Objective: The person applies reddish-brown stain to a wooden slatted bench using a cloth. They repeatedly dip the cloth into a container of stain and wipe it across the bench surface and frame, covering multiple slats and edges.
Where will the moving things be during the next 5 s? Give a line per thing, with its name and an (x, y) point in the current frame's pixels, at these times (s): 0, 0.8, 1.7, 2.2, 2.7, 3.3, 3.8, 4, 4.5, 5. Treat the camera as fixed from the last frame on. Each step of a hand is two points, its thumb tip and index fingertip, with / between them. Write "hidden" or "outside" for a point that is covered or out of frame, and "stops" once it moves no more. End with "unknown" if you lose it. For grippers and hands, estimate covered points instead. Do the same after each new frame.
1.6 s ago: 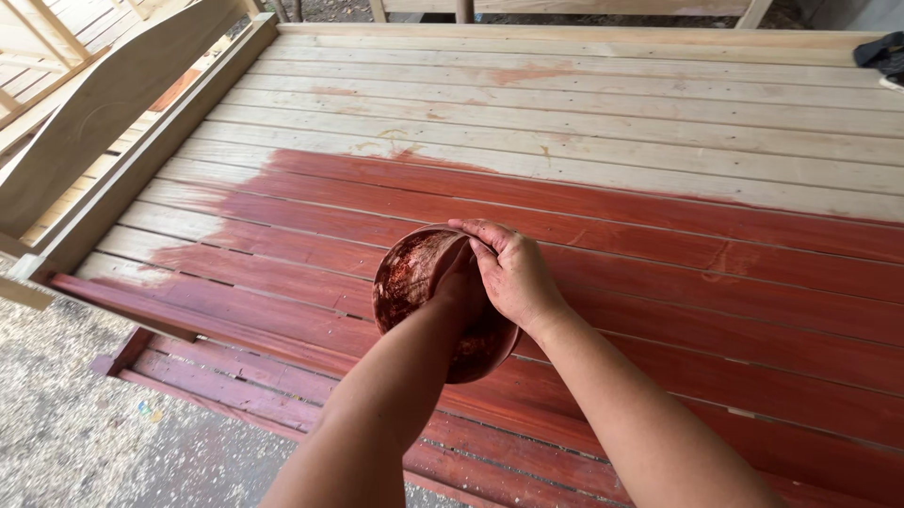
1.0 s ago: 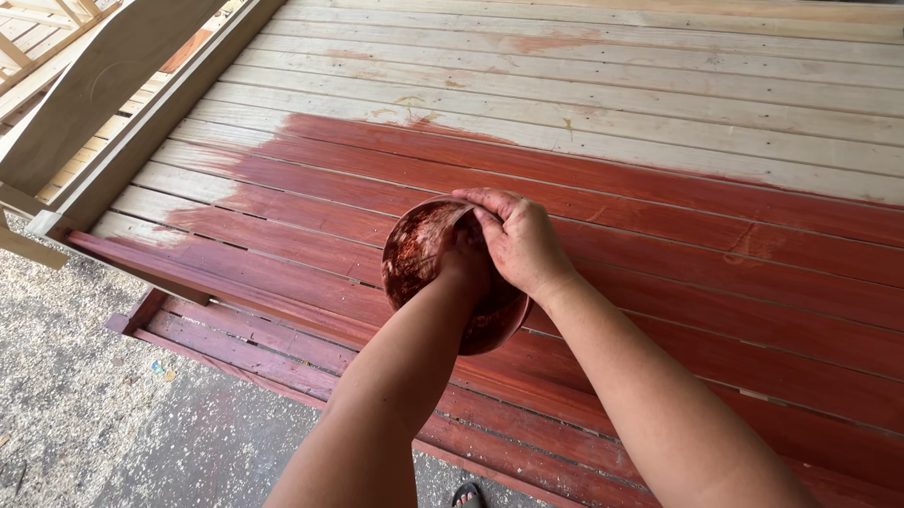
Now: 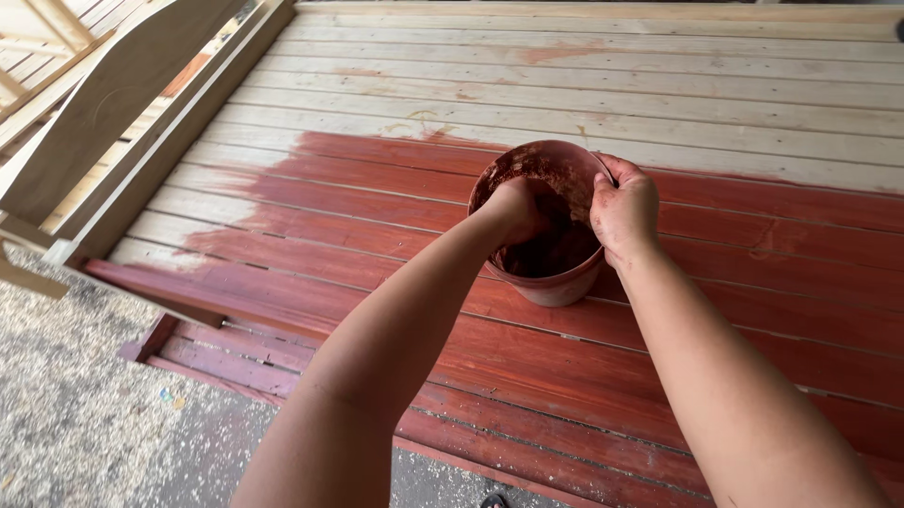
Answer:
stain-soaked cloth: (544, 219) (582, 163) (557, 159) (556, 160) (544, 117) (293, 188) (246, 219) (302, 205) (254, 173) (329, 144)
left hand: (560, 218)/(559, 207) (602, 145)/(581, 137) (576, 121)/(557, 135) (549, 139)/(554, 155) (535, 65)/(555, 75) (273, 172)/(275, 156) (306, 220)/(273, 200) (333, 231)/(331, 209) (263, 171)/(264, 162) (332, 165)/(333, 145)
right hand: (598, 171)/(591, 157) (615, 144)/(572, 144) (588, 133)/(567, 130) (574, 149)/(571, 153) (573, 73)/(570, 67) (303, 186)/(312, 167) (359, 209)/(361, 200) (353, 192)/(354, 179) (360, 176)/(377, 157) (366, 180)/(380, 161)

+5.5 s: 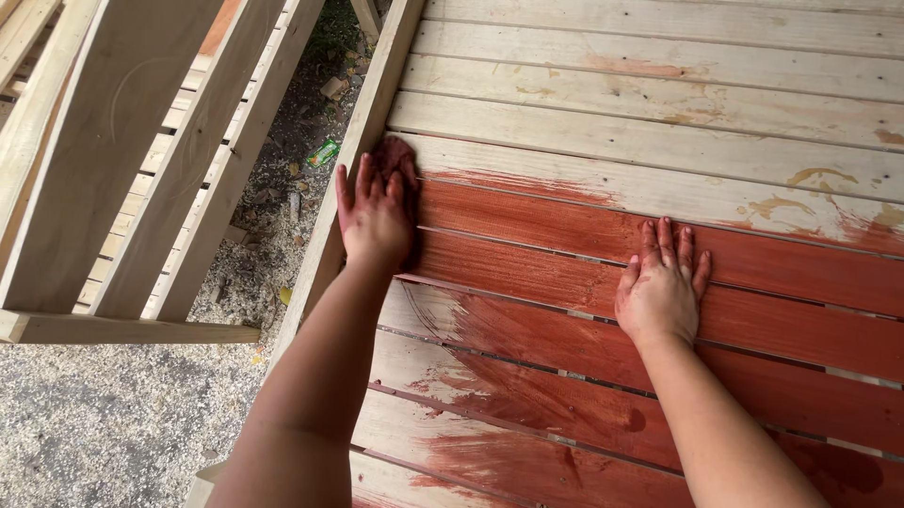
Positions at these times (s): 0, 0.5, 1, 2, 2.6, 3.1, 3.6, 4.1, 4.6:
stain-soaked cloth: (397, 176) (367, 253) (400, 218) (368, 272) (362, 284) (357, 293) (637, 345) (387, 347) (426, 375)
left hand: (405, 200)/(397, 170) (368, 307)/(365, 269) (408, 225)/(405, 197) (387, 308)/(390, 274) (652, 320)/(657, 288) (364, 319)/(369, 286) (650, 415)/(663, 383) (393, 415)/(395, 356) (448, 434)/(451, 372)
right hand: (637, 259)/(650, 222) (592, 249)/(618, 216) (512, 260)/(559, 220) (513, 256)/(553, 218) (653, 246)/(674, 213) (639, 249)/(649, 222) (677, 255)/(683, 228) (597, 254)/(599, 229) (548, 294)/(550, 265)

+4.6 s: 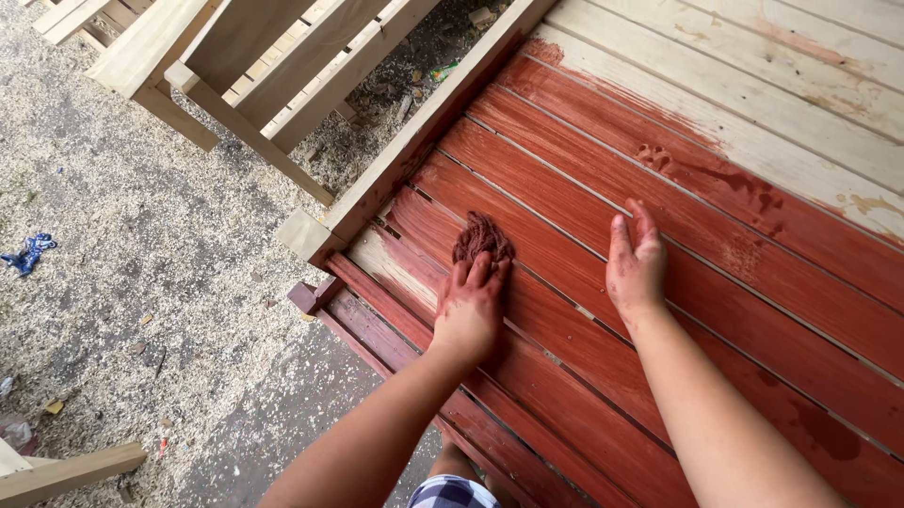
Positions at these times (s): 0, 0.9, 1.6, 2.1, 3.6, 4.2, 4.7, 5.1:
stain-soaked cloth: (482, 246) (459, 168) (408, 250) (407, 252) (435, 257) (345, 219) (369, 237) (353, 222)
left hand: (478, 299)/(502, 254) (455, 186)/(458, 151) (406, 264)/(398, 250) (438, 282)/(413, 266) (460, 281)/(451, 258) (364, 225)/(358, 200) (381, 223)/(373, 212) (363, 217)/(357, 210)
right hand: (617, 218)/(629, 200) (539, 224)/(566, 197) (505, 217)/(530, 188) (521, 237)/(543, 208) (492, 231)/(504, 207) (423, 219)/(437, 196) (422, 226)/(438, 206) (406, 219)/(421, 197)

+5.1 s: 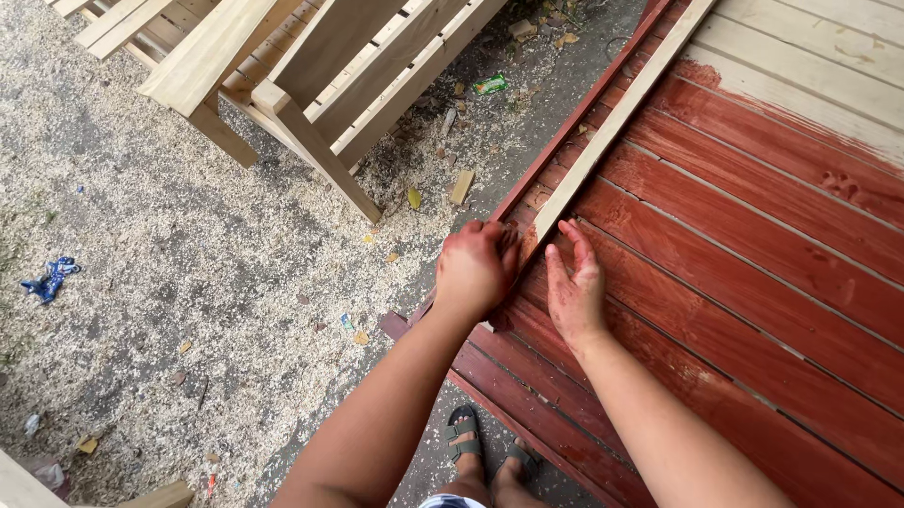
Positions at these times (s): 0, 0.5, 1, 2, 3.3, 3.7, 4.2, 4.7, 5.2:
stain-soaked cloth: (504, 254) (470, 270) (496, 280) (484, 303) (486, 277) (530, 279) (488, 318) (495, 306) (498, 332)
left hand: (519, 249)/(505, 240) (477, 245)/(487, 237) (495, 269)/(500, 265) (521, 255)/(521, 250) (470, 304)/(484, 296) (520, 310)/(529, 295) (503, 272)/(509, 274) (496, 287)/(501, 287) (508, 312)/(511, 311)
right hand: (550, 248)/(560, 224) (534, 268)/(552, 238) (544, 256)/(567, 232) (546, 303)/(569, 274) (543, 352)/(575, 340) (531, 350)/(530, 337) (526, 370)/(518, 361) (531, 366)/(526, 356) (543, 375)/(538, 372)

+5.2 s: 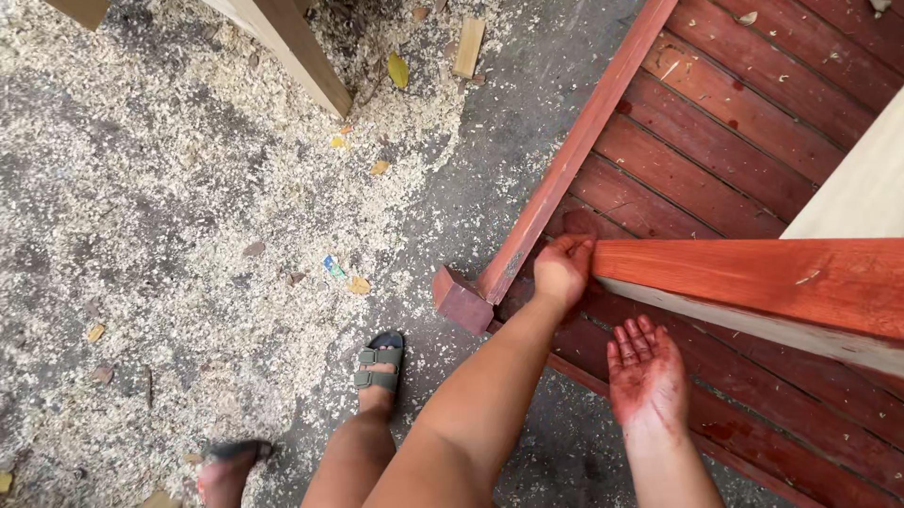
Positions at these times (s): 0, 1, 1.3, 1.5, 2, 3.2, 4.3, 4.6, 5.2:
stain-soaked cloth: (579, 268) (564, 283) (579, 279) (570, 270) (732, 315) (618, 364) (725, 355) (720, 311) (791, 349)
left hand: (595, 239)/(596, 236) (569, 269)/(574, 264) (576, 258)/(578, 245) (581, 236)/(582, 231) (735, 292)/(748, 243) (617, 379)/(671, 417) (593, 292)/(606, 341) (589, 244)/(596, 288) (630, 254)/(625, 287)
right hand: (662, 327)/(642, 318) (661, 349)/(639, 339) (674, 355)/(652, 345) (670, 367)/(649, 357) (657, 351)/(629, 329) (536, 336)/(571, 329) (600, 336)/(721, 362) (654, 248)/(698, 268) (746, 309)/(747, 312)

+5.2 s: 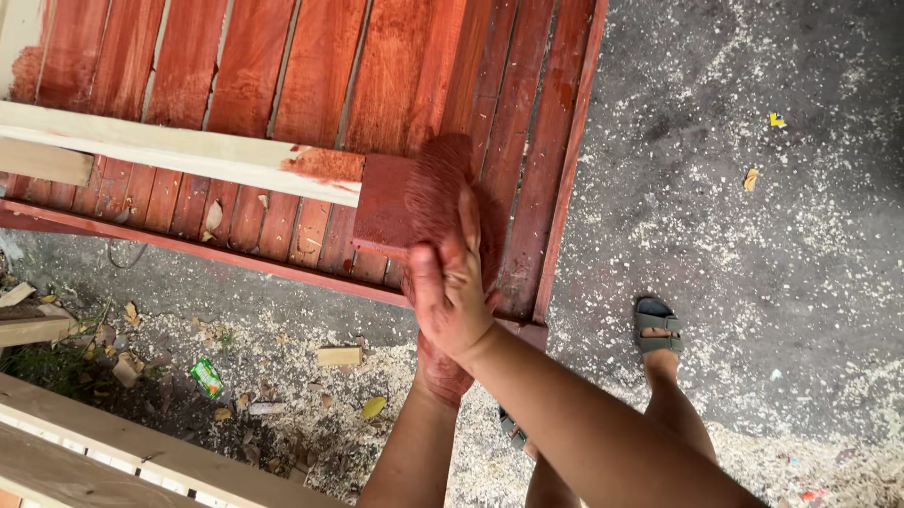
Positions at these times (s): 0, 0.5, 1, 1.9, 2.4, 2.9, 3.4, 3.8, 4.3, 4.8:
stain-soaked cloth: (445, 198) (438, 225) (487, 239) (491, 256) (464, 257) (476, 259) (477, 245) (448, 181) (431, 177) (452, 208)
left hand: (427, 281)/(455, 252) (423, 281)/(449, 261) (471, 294)/(485, 271) (477, 293)/(494, 275) (436, 323)/(464, 288) (454, 300)/(475, 279) (452, 292)/(471, 261) (428, 281)/(445, 244) (394, 290)/(406, 287) (452, 264)/(459, 233)
right hand: (428, 250)/(434, 217) (422, 271)/(406, 251) (479, 233)/(464, 222) (479, 256)/(469, 250) (451, 284)/(444, 280) (468, 270)/(473, 251) (465, 255)/(457, 258) (431, 221)/(425, 221) (436, 207)/(418, 172) (466, 230)/(442, 222)

